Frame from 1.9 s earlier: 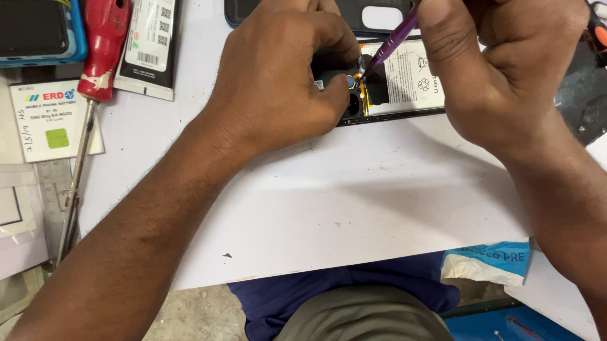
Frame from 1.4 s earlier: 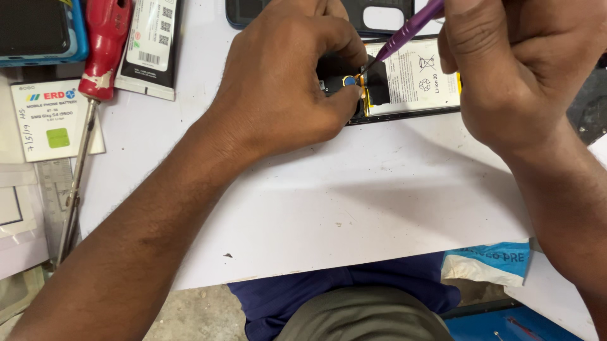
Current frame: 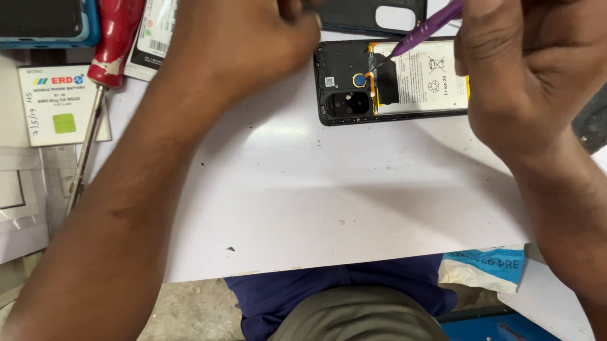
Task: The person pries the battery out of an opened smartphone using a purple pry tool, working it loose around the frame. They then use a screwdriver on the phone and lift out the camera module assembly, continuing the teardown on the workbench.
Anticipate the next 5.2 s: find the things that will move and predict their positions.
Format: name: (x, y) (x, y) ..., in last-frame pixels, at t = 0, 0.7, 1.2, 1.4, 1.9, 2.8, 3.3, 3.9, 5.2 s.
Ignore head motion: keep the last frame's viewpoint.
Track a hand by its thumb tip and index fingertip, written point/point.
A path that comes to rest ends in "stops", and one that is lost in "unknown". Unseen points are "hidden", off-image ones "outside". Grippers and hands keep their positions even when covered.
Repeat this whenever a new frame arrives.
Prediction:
opened black smartphone: (402, 81) (398, 84) (397, 84) (395, 86) (390, 105) stops
purple precision screwdriver: (429, 27) (409, 46) (403, 47) (399, 46) (402, 18) (378, 52) (392, 29) (394, 28) (395, 33)
left hand: (301, 19)/(293, 9) (325, 107)/(323, 57) (324, 106)/(321, 58) (334, 100)/(337, 50) (389, 75)/(371, 65) (378, 86)/(347, 67) (375, 79)/(359, 65) (393, 79)/(353, 56) (381, 82)/(343, 76)
right hand: (484, 5)/(466, 12) (426, 38)/(429, 35) (410, 48)/(426, 37) (400, 46)/(420, 41) (395, 44)/(399, 37) (377, 31)/(367, 37) (364, 51)/(374, 33) (384, 57)/(398, 35) (396, 61)/(409, 46)

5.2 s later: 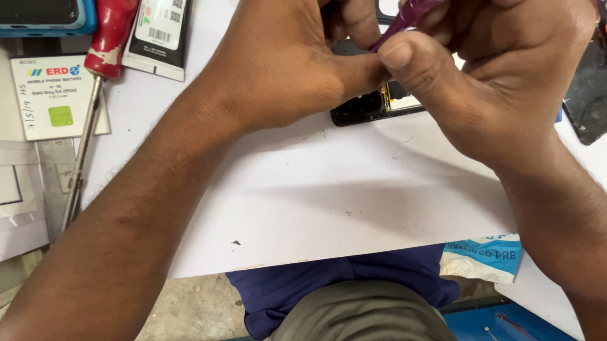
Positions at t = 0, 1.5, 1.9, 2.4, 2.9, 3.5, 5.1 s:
opened black smartphone: (398, 93) (398, 93) (398, 93) (398, 93) (413, 73) (414, 71) (416, 76)
purple precision screwdriver: (406, 17) (412, 15) (401, 21) (396, 34) (421, 22) stops
left hand: (390, 69)/(352, 63) (396, 68)/(367, 45) (390, 67)/(363, 50) (349, 73)/(353, 38) (337, 82)/(339, 75) (344, 77)/(332, 65) (309, 26)/(294, 23)
right hand: (407, 46)/(419, 31) (412, 47)/(411, 33) (411, 46)/(410, 29) (418, 30)/(410, 41) (488, 8)/(459, 42) (485, 1)/(463, 60) outside/(461, 41)

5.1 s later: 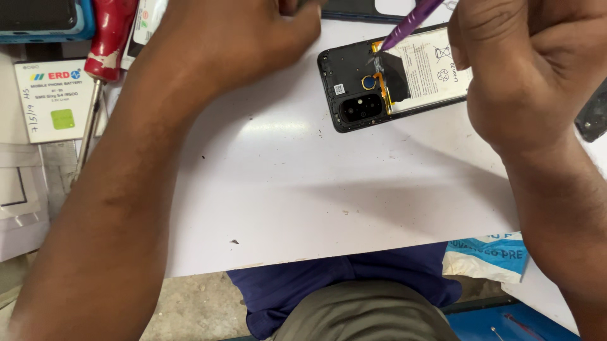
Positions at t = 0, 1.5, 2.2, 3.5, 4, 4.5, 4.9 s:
opened black smartphone: (410, 74) (395, 85) (405, 79) (403, 89) (389, 82) (383, 84) (381, 87)
purple precision screwdriver: (415, 19) (355, 41) (357, 50) outside (348, 29) (347, 23) (368, 1)
left hand: (302, 26)/(288, 23) (319, 71)/(304, 57) (317, 71)/(308, 55) (346, 60)/(345, 32) (348, 56)/(344, 27) (357, 61)/(327, 40) (363, 60)/(331, 35)
right hand: outside/(453, 37) (373, 18)/(384, 27) (367, 49)/(380, 32) outside (355, 45)/(356, 32) (359, 31)/(365, 27) (357, 25)/(363, 27)

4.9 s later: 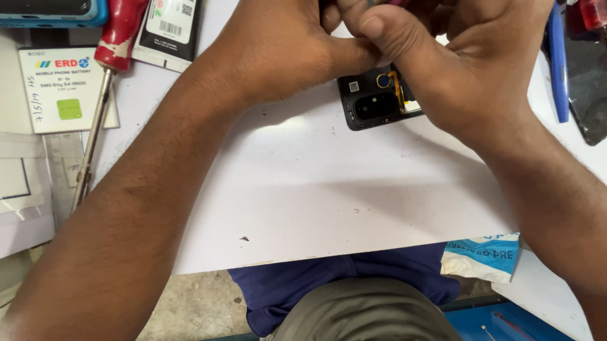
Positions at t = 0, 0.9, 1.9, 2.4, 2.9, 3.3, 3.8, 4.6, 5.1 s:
opened black smartphone: (398, 89) (414, 79) (412, 80) (409, 83) (408, 84) (413, 79) (409, 81) (410, 81) (416, 77)
purple precision screwdriver: (391, 3) (383, 24) (386, 15) (379, 20) (377, 25) (384, 20) (380, 23) (380, 24) (388, 23)
left hand: (381, 61)/(351, 36) (379, 68)/(352, 50) (382, 50)/(355, 25) (394, 58)/(375, 25) (395, 53)/(386, 19) (381, 51)/(368, 20) (389, 59)/(368, 26) (376, 64)/(362, 29) (347, 66)/(356, 31)
right hand: (380, 27)/(385, 29) (443, 1)/(414, 30) outside/(415, 47) (427, 3)/(409, 53) (422, 13)/(404, 56) outside/(413, 46) (417, 1)/(404, 41) (419, 5)/(406, 41) (450, 4)/(422, 43)

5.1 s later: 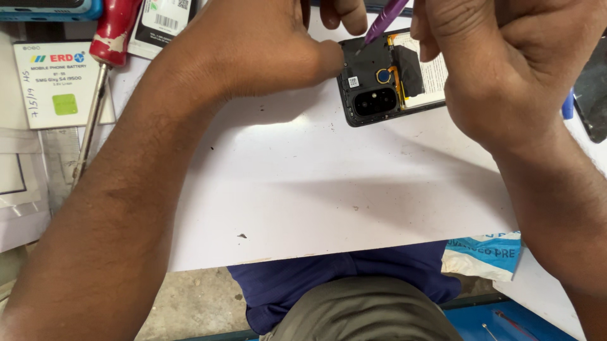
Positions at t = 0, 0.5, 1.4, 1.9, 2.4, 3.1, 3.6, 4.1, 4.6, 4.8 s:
opened black smartphone: (415, 72) (414, 74) (416, 76) (409, 77) (414, 74) (422, 70) (426, 70) (436, 78) (448, 49) (440, 61)
purple precision screwdriver: (387, 16) (378, 19) (381, 12) (374, 25) (382, 10) (421, 12) (479, 25) (465, 23) (546, 40) (494, 89)
left hand: (345, 62)/(354, 25) (326, 58)/(337, 28) (371, 39)/(353, 15) (338, 49)/(337, 20) unknown
right hand: outside/(421, 37) outside/(414, 34) (418, 4)/(406, 43) (401, 16)/(399, 48) outside/(422, 31) outside/(440, 16) (450, 106)/(457, 26) (458, 123)/(468, 33) (496, 80)/(513, 62) (472, 92)/(486, 73)

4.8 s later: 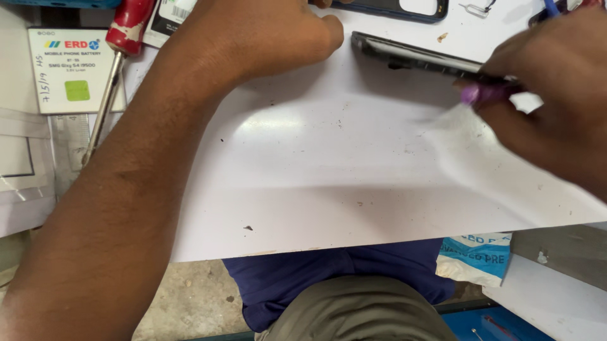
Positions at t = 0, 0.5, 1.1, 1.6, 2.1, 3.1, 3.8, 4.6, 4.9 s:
opened black smartphone: (441, 64) (444, 70) (450, 59) (469, 47) (454, 63) (461, 69) (452, 126) (516, 45) (493, 45)
purple precision screwdriver: (491, 93) (471, 123) (497, 107) (559, 51) (540, 35) (545, 53) (512, 217) (544, 143) (554, 120)
left hand: (319, 34)/(317, 23) (314, 31)/(307, 35) (318, 31)/(312, 35) (345, 39)/(342, 18) (379, 24)/(366, 17) (381, 27)/(369, 20) (334, 31)/(346, 11) (349, 32)/(364, 7) (362, 51)/(375, 27)
right hand: (471, 95)/(484, 77) (465, 100)/(474, 96) (472, 93)/(491, 82) (497, 66)/(518, 45) (489, 71)/(511, 53) (489, 96)/(517, 72) (500, 210)/(503, 162) (550, 90)/(573, 63) (572, 52)/(555, 48)

